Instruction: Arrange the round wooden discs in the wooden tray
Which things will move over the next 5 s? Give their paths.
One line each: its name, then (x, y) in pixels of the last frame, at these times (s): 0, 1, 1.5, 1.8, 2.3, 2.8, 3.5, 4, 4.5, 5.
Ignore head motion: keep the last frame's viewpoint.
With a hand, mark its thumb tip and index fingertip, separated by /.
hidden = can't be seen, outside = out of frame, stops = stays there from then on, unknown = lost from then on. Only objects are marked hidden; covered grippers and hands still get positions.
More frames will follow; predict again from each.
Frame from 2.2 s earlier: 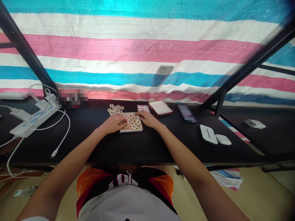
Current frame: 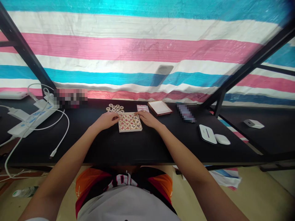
wooden disc with black character: hidden hidden hidden hidden (121, 121) (107, 116) (114, 115) stops
left hand: (119, 119)/(118, 120) (126, 123)/(126, 121) (133, 128)/(136, 122) (128, 123)/(130, 121) (127, 123)/(127, 120) (112, 119)/(106, 119) (116, 119)/(107, 122) (116, 120)/(113, 122) (116, 118)/(115, 120) (129, 129)/(133, 126)

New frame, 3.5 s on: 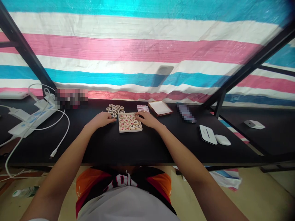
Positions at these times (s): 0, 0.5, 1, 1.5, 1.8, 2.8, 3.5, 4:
wooden disc with black character: hidden hidden hidden hidden hidden (126, 125) (112, 117) hidden
left hand: (116, 119)/(108, 122) (116, 120)/(113, 122) (117, 118)/(115, 120) (130, 130)/(133, 126) (131, 131)/(134, 128) (130, 127)/(130, 125) (115, 119)/(109, 121) (126, 121)/(128, 117)

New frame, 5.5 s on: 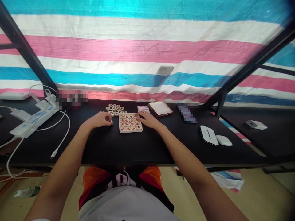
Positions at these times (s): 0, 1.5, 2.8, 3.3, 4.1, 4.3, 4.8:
left hand: (112, 123)/(110, 122) (135, 128)/(136, 128) (114, 119)/(109, 121) (119, 117)/(117, 119) (124, 122)/(124, 121) (125, 122)/(124, 120) (123, 120)/(123, 120)

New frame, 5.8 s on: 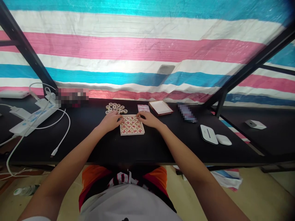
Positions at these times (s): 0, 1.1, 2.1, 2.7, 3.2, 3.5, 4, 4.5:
wooden disc with red character: hidden (139, 118) (138, 119) (138, 117) (137, 112) (137, 112) (135, 113) (133, 113)
left hand: (123, 119)/(122, 118) (123, 120)/(122, 119) (122, 120)/(122, 118) (123, 120)/(122, 118) (122, 120)/(122, 119) (124, 122)/(123, 121) (125, 122)/(121, 121) (121, 117)/(116, 123)
right hand: (139, 119)/(136, 118) (139, 119)/(135, 118) (138, 120)/(135, 117) (137, 118)/(135, 117) (138, 113)/(137, 114) (139, 112)/(137, 112) (138, 113)/(135, 113) (144, 117)/(135, 113)

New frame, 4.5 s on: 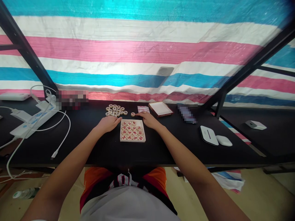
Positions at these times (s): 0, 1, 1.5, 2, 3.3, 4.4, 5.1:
wooden disc with red character: (133, 114) (130, 115) (126, 116) hidden hidden hidden hidden
left hand: (122, 118)/(117, 124) (125, 121)/(124, 121) (124, 122)/(122, 124) (130, 118)/(130, 119) (126, 124)/(126, 120) (127, 126)/(126, 124) (126, 125)/(126, 125)
right hand: (144, 118)/(135, 115) (136, 116)/(133, 116) (135, 119)/(129, 115) (139, 121)/(132, 119) stops

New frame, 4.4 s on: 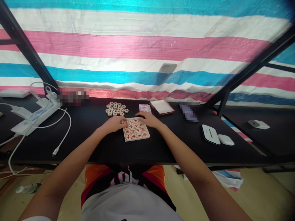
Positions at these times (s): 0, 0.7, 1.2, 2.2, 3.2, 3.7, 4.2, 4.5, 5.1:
wooden disc with red character: (124, 122) (124, 121) (120, 117) (119, 117) hidden hidden hidden hidden hidden
left hand: (128, 124)/(126, 122) (127, 123)/(127, 123) (122, 118)/(120, 119) (119, 120)/(115, 123) (127, 122)/(129, 121) (126, 122)/(127, 120) (127, 122)/(126, 121) (127, 122)/(127, 120) (126, 119)/(127, 119)

